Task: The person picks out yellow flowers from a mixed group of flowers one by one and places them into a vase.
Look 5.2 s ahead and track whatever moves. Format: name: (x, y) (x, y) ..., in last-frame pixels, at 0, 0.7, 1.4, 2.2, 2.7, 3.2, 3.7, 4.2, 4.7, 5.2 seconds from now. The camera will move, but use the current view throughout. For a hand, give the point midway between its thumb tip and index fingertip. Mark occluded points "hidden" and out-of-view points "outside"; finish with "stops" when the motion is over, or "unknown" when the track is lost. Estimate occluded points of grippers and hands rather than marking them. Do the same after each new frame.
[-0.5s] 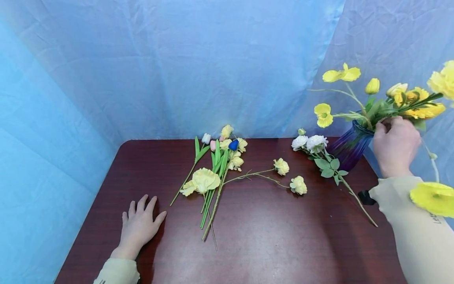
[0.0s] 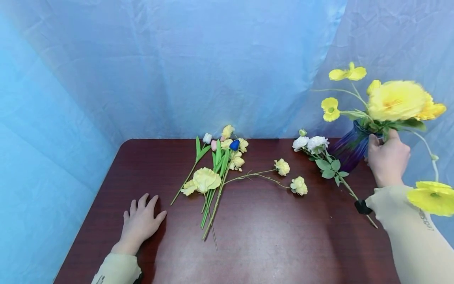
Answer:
large ruffled yellow peony: (397, 101) (413, 116) stops
branching yellow rose spray: (234, 164) (234, 164) (235, 164) (239, 166) (241, 165) (248, 165) (249, 167) (247, 168) (241, 160) (238, 159)
blue tulip: (225, 167) (225, 167) (225, 167) (225, 168) (220, 169) (215, 164) (192, 161) (174, 170) (165, 177) (166, 177)
left hand: (163, 203) (213, 208) (222, 208) (218, 205) (205, 205) (202, 201) (186, 194) (161, 202) (148, 204) (171, 202)
right hand: (378, 136) (330, 161) (283, 185) (243, 202) (247, 200) (259, 199) (263, 202) (271, 198) (285, 187) (303, 164)

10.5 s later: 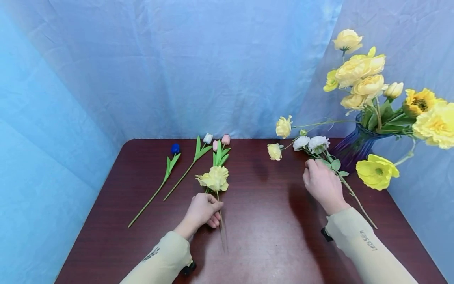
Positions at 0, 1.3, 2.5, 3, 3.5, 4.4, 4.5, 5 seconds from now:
pale yellow flower with thin brown stem: (215, 180) (230, 181) (229, 180) (256, 170) (299, 154) (368, 109) (375, 105) (397, 97)
left hand: (224, 206) (200, 205) (203, 209) (203, 209) unknown
right hand: (308, 168) (263, 190) (247, 196) (281, 168) (325, 143) (379, 121) (380, 119) (384, 119)

